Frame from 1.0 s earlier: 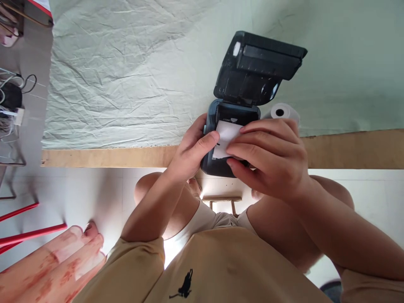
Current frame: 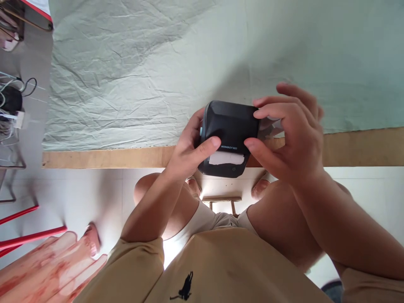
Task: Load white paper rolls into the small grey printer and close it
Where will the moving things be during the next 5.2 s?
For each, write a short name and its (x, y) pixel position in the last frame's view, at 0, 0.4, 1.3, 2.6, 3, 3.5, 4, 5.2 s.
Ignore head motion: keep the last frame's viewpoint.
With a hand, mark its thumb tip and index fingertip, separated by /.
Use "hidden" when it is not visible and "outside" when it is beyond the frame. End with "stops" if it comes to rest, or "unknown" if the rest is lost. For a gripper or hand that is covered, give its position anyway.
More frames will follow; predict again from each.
thin white paper roll with wide black core: (227, 157) (227, 155) (222, 155) (372, 90) (356, 85) (312, 93) stops
thick white paper roll with narrow core: (268, 126) (268, 126) (268, 126) (268, 126) (268, 126) (268, 126) (269, 116) (229, 126)
left hand: (215, 140)/(217, 109) (211, 133)/(220, 112) (177, 110)/(215, 130) (214, 128)/(225, 130) (208, 119)/(219, 128) (209, 117)/(218, 127) (203, 117)/(218, 127) (213, 124)/(223, 126)
right hand: (236, 139)/(244, 117) (235, 138)/(243, 111) (233, 152)/(252, 118) outside/(310, 86) (308, 92)/(324, 88) (305, 118)/(313, 78) (265, 126)/(259, 100) (240, 128)/(235, 141)

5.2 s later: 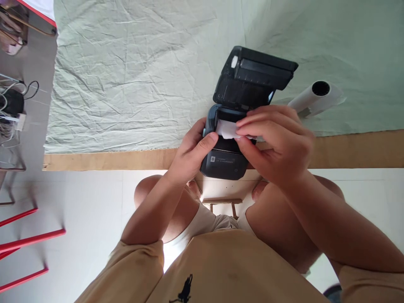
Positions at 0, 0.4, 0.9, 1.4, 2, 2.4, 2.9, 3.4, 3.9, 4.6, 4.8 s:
thick white paper roll with narrow core: (230, 129) (231, 137) (230, 157) (226, 159) (223, 157) (223, 158) (234, 135) (238, 141) (313, 105) (271, 117) (271, 117)
left hand: (214, 127)/(224, 128) (225, 147)/(214, 106) (222, 168)/(214, 107) (217, 138)/(224, 119) (201, 109)/(206, 137) (205, 110)/(208, 137) (214, 123)/(225, 130) (224, 136)/(231, 134) (215, 122)/(225, 132) stops
right hand: (241, 130)/(236, 143) (252, 145)/(240, 144) (277, 117)/(270, 108) (231, 145)/(234, 115) (231, 153)/(237, 106) (231, 152)/(240, 104) (271, 126)/(278, 130) (239, 143)/(237, 140) (295, 115)/(281, 108) (292, 107)/(319, 75) (280, 108)/(302, 84)

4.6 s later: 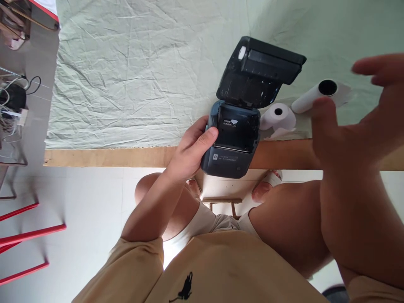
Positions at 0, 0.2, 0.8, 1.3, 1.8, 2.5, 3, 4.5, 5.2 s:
thin white paper roll with wide black core: (315, 97) (312, 98) (341, 87) (242, 119) (227, 134) (232, 143) (225, 161) (230, 136) hidden
left hand: (215, 120)/(226, 130) (214, 121)/(226, 131) (220, 125)/(227, 130) (219, 135)/(229, 126) (220, 139)/(226, 113) (233, 160)/(223, 108) (223, 143)/(224, 123) (207, 118)/(226, 126) (205, 116)/(228, 130)
right hand: (295, 107)/(323, 74) (282, 107)/(305, 83) (306, 111)/(361, 61) (245, 124)/(243, 131) (226, 156)/(222, 154) (276, 139)/(281, 134) (237, 149)/(267, 168) (271, 120)/(287, 142) unknown

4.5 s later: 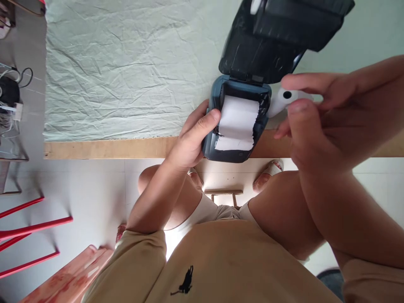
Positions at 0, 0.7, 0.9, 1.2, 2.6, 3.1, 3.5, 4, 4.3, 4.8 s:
thin white paper roll with wide black core: (239, 116) hidden hidden hidden (340, 81) stops
thick white paper roll with narrow core: (284, 99) (284, 99) (284, 99) (284, 99) (287, 99) (260, 116) (242, 111) (240, 121) (240, 125) (235, 147)
left hand: (213, 99)/(231, 112) (210, 98)/(234, 115) (213, 97)/(230, 117) (213, 94)/(229, 118) (212, 93)/(231, 115) (233, 111)/(234, 111) (233, 113)/(232, 118) (234, 136)/(230, 89) (232, 148)/(220, 82) (228, 128)/(231, 100)

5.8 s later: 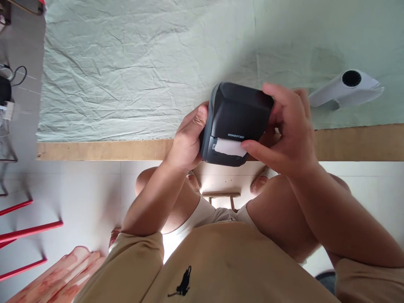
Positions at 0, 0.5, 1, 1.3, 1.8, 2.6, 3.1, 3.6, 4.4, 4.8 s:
thin white paper roll with wide black core: (336, 89) (336, 89) (336, 89) (336, 89) (336, 89) (338, 89) (331, 96) (326, 96) (329, 91) (326, 91)
thick white paper roll with narrow core: (230, 148) (241, 118) (248, 124) (331, 99) (303, 105) (288, 98) stops
left hand: (195, 93)/(209, 128) (220, 106)/(230, 116) (233, 119)/(232, 125) (225, 106)/(230, 119) (221, 104)/(230, 116) (223, 106)/(230, 119) (225, 107)/(228, 120) (219, 104)/(229, 118) stops
right hand: (235, 147)/(252, 93) (277, 110)/(282, 112) (247, 128)/(247, 126) (294, 130)/(297, 86) (267, 116)/(278, 105) (305, 96)/(337, 59) (312, 109)/(332, 56) (293, 111)/(340, 75) (294, 107)/(338, 64) (298, 110)/(315, 78)

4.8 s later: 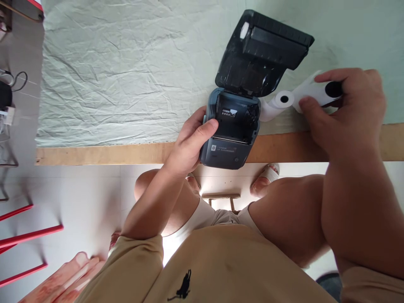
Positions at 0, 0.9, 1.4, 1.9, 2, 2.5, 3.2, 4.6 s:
thin white paper roll with wide black core: (320, 93) (361, 75) (241, 112) (228, 118) (230, 121) (225, 128) (228, 153) (226, 136)
left hand: (212, 109)/(223, 121) (207, 109)/(225, 120) (217, 117)/(225, 120) (218, 116)/(223, 125) (219, 117)/(223, 128) (226, 136)/(221, 100) (228, 143)/(223, 100) (191, 101)/(221, 122)
right hand: (294, 111)/(309, 80) (306, 98)/(358, 59) (240, 121)/(241, 118) (243, 116)/(242, 128) (245, 115)/(243, 130) (235, 143)/(234, 145) (237, 133)/(255, 141) unknown

